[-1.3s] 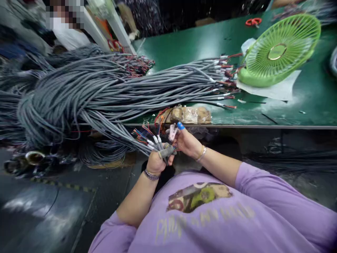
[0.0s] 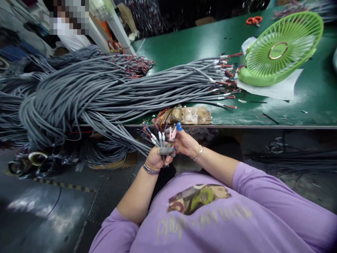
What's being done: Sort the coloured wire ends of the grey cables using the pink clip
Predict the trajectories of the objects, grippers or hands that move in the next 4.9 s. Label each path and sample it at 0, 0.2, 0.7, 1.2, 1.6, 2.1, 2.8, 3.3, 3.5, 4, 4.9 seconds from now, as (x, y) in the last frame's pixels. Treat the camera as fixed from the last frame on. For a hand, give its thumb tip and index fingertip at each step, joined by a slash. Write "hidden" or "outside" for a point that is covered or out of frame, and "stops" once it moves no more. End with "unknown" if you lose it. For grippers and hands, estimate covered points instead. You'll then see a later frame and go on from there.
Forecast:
bunch of grey cables with coloured wire ends: (147, 150) (148, 149) (148, 151) (149, 149) (150, 150) (149, 150) (150, 150) (150, 152) (149, 152) (150, 151) (154, 157)
left hand: (171, 148)/(174, 152) (171, 150)/(172, 155) (173, 152)/(172, 157) (173, 146)/(172, 151) (174, 147)/(172, 152) (170, 146)/(171, 151) (171, 145)/(172, 150) (171, 148)/(172, 153) (169, 148)/(171, 151) (170, 146)/(172, 151) (176, 155)/(177, 160)
right hand: (177, 120)/(170, 132) (179, 120)/(169, 132) (177, 125)/(170, 135) (177, 121)/(169, 134) (177, 120)/(170, 132) (175, 127)/(169, 133) (176, 120)/(170, 132) (177, 122)/(169, 131) (174, 125)/(170, 131) (177, 123)/(172, 135) (176, 146)/(179, 149)

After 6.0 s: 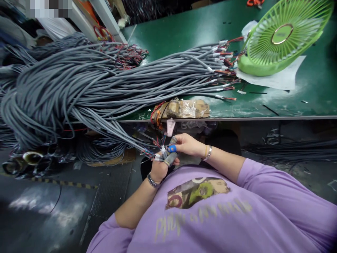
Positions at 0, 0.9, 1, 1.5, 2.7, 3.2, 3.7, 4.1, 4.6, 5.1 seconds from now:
bunch of grey cables with coloured wire ends: (151, 154) (147, 152) (146, 152) (144, 152) (146, 146) (146, 148) (144, 146) stops
left hand: (175, 153)/(176, 158) (167, 148)/(168, 152) (166, 147)/(168, 151) (163, 146)/(164, 149) (170, 143)/(170, 147) (170, 145)/(170, 150) (167, 142)/(168, 147) (168, 142)/(169, 146) (167, 145)/(168, 149) (165, 142)/(167, 146)
right hand: (167, 151)/(173, 149) (166, 145)/(170, 146) (167, 144)/(171, 147) (166, 146)/(170, 146) (171, 116)/(166, 126) (174, 115)/(166, 128) (175, 122)/(170, 131) (171, 116)/(167, 127) (173, 118)/(166, 129) (170, 120)/(170, 130)

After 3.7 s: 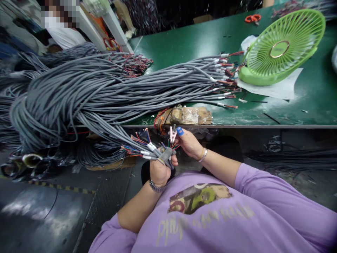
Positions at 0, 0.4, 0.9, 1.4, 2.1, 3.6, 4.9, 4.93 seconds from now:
bunch of grey cables with coloured wire ends: (148, 151) (149, 151) (147, 154) (147, 152) (148, 152) (148, 152) (154, 157) (154, 157)
left hand: (171, 148)/(171, 152) (171, 148)/(172, 152) (170, 151)/(171, 155) (168, 147)/(170, 152) (170, 148)/(171, 152) (169, 147)/(169, 152) (178, 158)/(178, 161) (178, 157)/(178, 161)
right hand: (178, 128)/(173, 137) (175, 122)/(170, 133) (176, 124)/(169, 134) (174, 126)/(173, 136) (175, 127)/(170, 132) (174, 123)/(169, 131) (171, 154)/(175, 154) (171, 153)/(175, 153)

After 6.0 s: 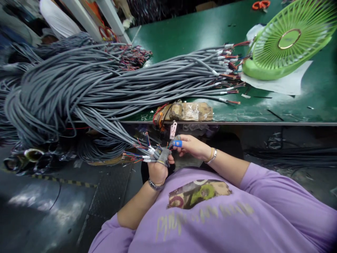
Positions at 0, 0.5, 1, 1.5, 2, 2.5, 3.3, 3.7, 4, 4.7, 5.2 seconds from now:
left hand: (167, 149)/(168, 153) (168, 150)/(170, 154) (171, 143)/(171, 147) (172, 145)/(173, 149) (167, 144)/(170, 149) (169, 143)/(171, 147) (166, 146)/(168, 149) (166, 144)/(167, 147) (167, 144)/(168, 146) (162, 141)/(163, 143) (164, 145)/(162, 146)
right hand: (172, 146)/(175, 146) (179, 124)/(177, 133) (175, 122)/(171, 131) (178, 119)/(171, 130) (173, 123)/(171, 131) (174, 121)/(170, 127) (176, 122)/(170, 128) (174, 123)/(170, 127) (174, 122)/(170, 127) (176, 121)/(172, 130) (174, 118)/(169, 127)

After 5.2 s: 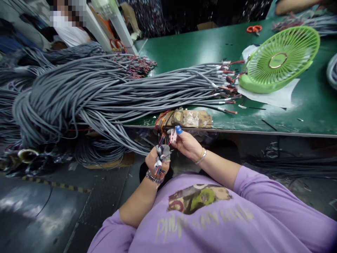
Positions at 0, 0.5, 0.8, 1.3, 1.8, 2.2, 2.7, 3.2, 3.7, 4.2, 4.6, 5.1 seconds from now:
bunch of grey cables with coloured wire ends: (148, 153) (146, 154) (139, 153) (141, 157) (148, 166) (132, 171) (148, 166) (144, 160) (146, 160) (147, 159) (151, 160) (153, 161)
left hand: (165, 150)/(163, 151) (161, 150)/(161, 152) (160, 149)/(162, 152) (165, 154)/(171, 156) (170, 166)/(175, 166) (153, 165)/(158, 165) (178, 165)/(175, 164) (163, 155)/(166, 162) (167, 157)/(168, 164) (168, 157)/(169, 164) (174, 159)/(174, 168) (177, 163)/(175, 172)
right hand: (175, 124)/(171, 133) (183, 125)/(175, 135) (183, 130)/(180, 140) (183, 141)/(182, 143) (177, 156)/(177, 155) (190, 149)/(192, 148) (171, 162)/(176, 158) (167, 157)/(173, 157) (166, 156)/(169, 153) (178, 147)/(175, 149) (173, 154)/(171, 152) (175, 158)/(175, 157)

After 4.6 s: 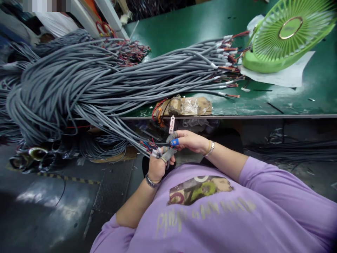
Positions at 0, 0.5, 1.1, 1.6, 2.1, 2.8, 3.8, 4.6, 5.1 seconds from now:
left hand: (173, 149)/(173, 158) (176, 153)/(175, 162) (176, 154)/(175, 163) (172, 151)/(172, 159) (170, 148)/(171, 156) (167, 149)/(168, 157) (175, 150)/(174, 156) (169, 145)/(170, 154) (165, 146)/(169, 154)
right hand: (171, 144)/(170, 142) (174, 148)/(174, 147) (175, 150)/(174, 148) (173, 140)/(173, 142) (169, 146)/(172, 145) (172, 139)/(174, 143) (170, 145)/(173, 144) (168, 140)/(174, 143) (169, 146)/(172, 145)

